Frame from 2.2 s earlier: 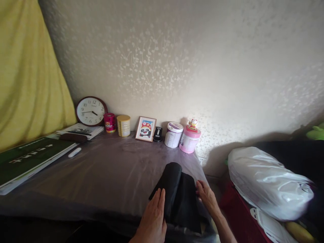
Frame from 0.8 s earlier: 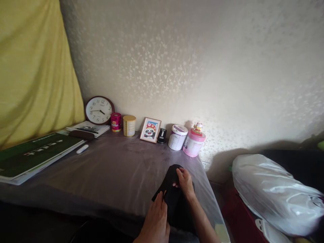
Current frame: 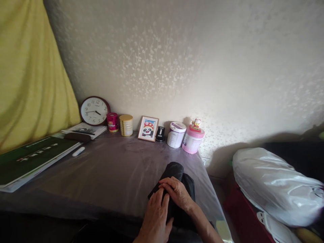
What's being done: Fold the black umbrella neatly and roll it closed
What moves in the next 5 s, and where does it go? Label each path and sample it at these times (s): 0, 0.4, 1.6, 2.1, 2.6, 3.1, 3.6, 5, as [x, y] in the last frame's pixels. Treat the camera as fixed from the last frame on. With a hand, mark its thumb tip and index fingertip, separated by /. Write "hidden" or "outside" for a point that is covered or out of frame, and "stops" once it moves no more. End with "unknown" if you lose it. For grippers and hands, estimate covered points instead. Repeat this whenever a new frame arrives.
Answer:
left hand: [168, 218]/[169, 194] [165, 219]/[169, 196] [158, 219]/[161, 186] [158, 222]/[160, 186] [157, 223]/[161, 188] [158, 226]/[162, 191] [158, 222]/[158, 194] [157, 227]/[160, 192]
right hand: [165, 183]/[159, 183] [170, 180]/[164, 178] [197, 185]/[194, 182] [191, 178]/[190, 184] [192, 171]/[191, 180] [176, 162]/[174, 166] [168, 169]/[166, 171] [179, 163]/[175, 163]

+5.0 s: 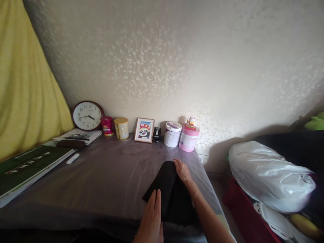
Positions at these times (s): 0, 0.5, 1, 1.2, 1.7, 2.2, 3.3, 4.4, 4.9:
black folding umbrella: [167, 191] [168, 190] [168, 190] [168, 190] [166, 190] [165, 191] [166, 189] [174, 184] [171, 186]
left hand: [158, 227]/[159, 192] [154, 225]/[157, 188] [155, 227]/[157, 191] [156, 228]/[158, 191] [155, 227]/[158, 192] [155, 223]/[153, 193] [150, 225]/[157, 190] [155, 203]/[152, 199] [160, 213]/[163, 197]
right hand: [176, 162]/[173, 162] [187, 171]/[185, 178] [187, 172]/[185, 179] [185, 168]/[182, 175] [171, 164]/[171, 166] [164, 171]/[162, 171] [177, 171]/[172, 170] unknown

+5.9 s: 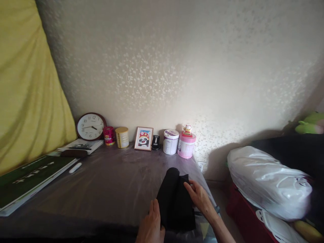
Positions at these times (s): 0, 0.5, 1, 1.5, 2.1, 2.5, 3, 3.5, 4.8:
left hand: [157, 230]/[157, 200] [158, 234]/[157, 202] [158, 220]/[156, 201] [163, 222]/[164, 205] [160, 230]/[162, 199] [158, 231]/[161, 198] [156, 234]/[160, 198] [157, 237]/[159, 199] [159, 226]/[162, 201]
right hand: [186, 183]/[185, 184] [168, 179]/[168, 176] [163, 183]/[161, 185] [161, 187]/[156, 190] [163, 177]/[161, 183] [184, 172]/[183, 172] [186, 191]/[187, 189] [172, 178]/[172, 176] [158, 190]/[153, 191]

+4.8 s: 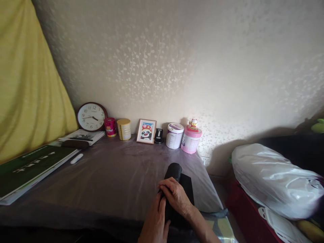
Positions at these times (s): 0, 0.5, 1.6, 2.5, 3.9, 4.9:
left hand: [163, 220]/[166, 196] [162, 223]/[164, 193] [161, 229]/[163, 191] [160, 229]/[162, 193] [159, 226]/[163, 191] [158, 220]/[158, 191]
right hand: [162, 186]/[157, 187] [168, 168]/[165, 174] [181, 182]/[181, 179] [179, 181]/[179, 180] [162, 178]/[159, 181] [175, 163]/[172, 162]

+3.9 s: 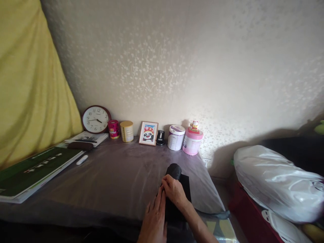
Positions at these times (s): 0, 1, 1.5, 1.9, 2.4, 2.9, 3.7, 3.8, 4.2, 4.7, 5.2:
black folding umbrella: [173, 192] [170, 191] [170, 191] [170, 191] [168, 191] [168, 190] [166, 190] stops
left hand: [162, 226]/[165, 192] [161, 220]/[160, 192] [162, 218]/[160, 190] [161, 217]/[159, 191] [159, 215]/[155, 191] [159, 216]/[156, 187] [158, 216]/[156, 193] [158, 216]/[156, 193] stops
right hand: [164, 180]/[161, 183] [176, 165]/[174, 164] [188, 187]/[187, 186] [174, 181]/[175, 177] [163, 179]/[164, 177] [161, 181]/[160, 186] [163, 170]/[159, 176] [165, 166]/[161, 169] [189, 171]/[186, 170] [178, 187]/[180, 182] [162, 182]/[163, 177]

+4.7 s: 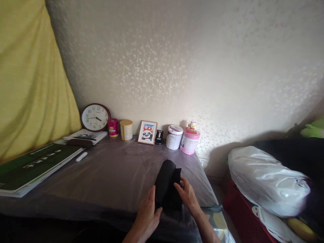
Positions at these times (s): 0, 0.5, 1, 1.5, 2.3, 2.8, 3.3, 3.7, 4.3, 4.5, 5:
right hand: [176, 183]/[177, 178] [160, 178]/[161, 174] [157, 181]/[152, 182] [157, 183]/[154, 181] [166, 161]/[163, 161] [180, 177]/[178, 175] [169, 189]/[166, 181] [172, 184]/[167, 178] [156, 190]/[151, 184] [154, 191]/[149, 185] [166, 178]/[168, 172]

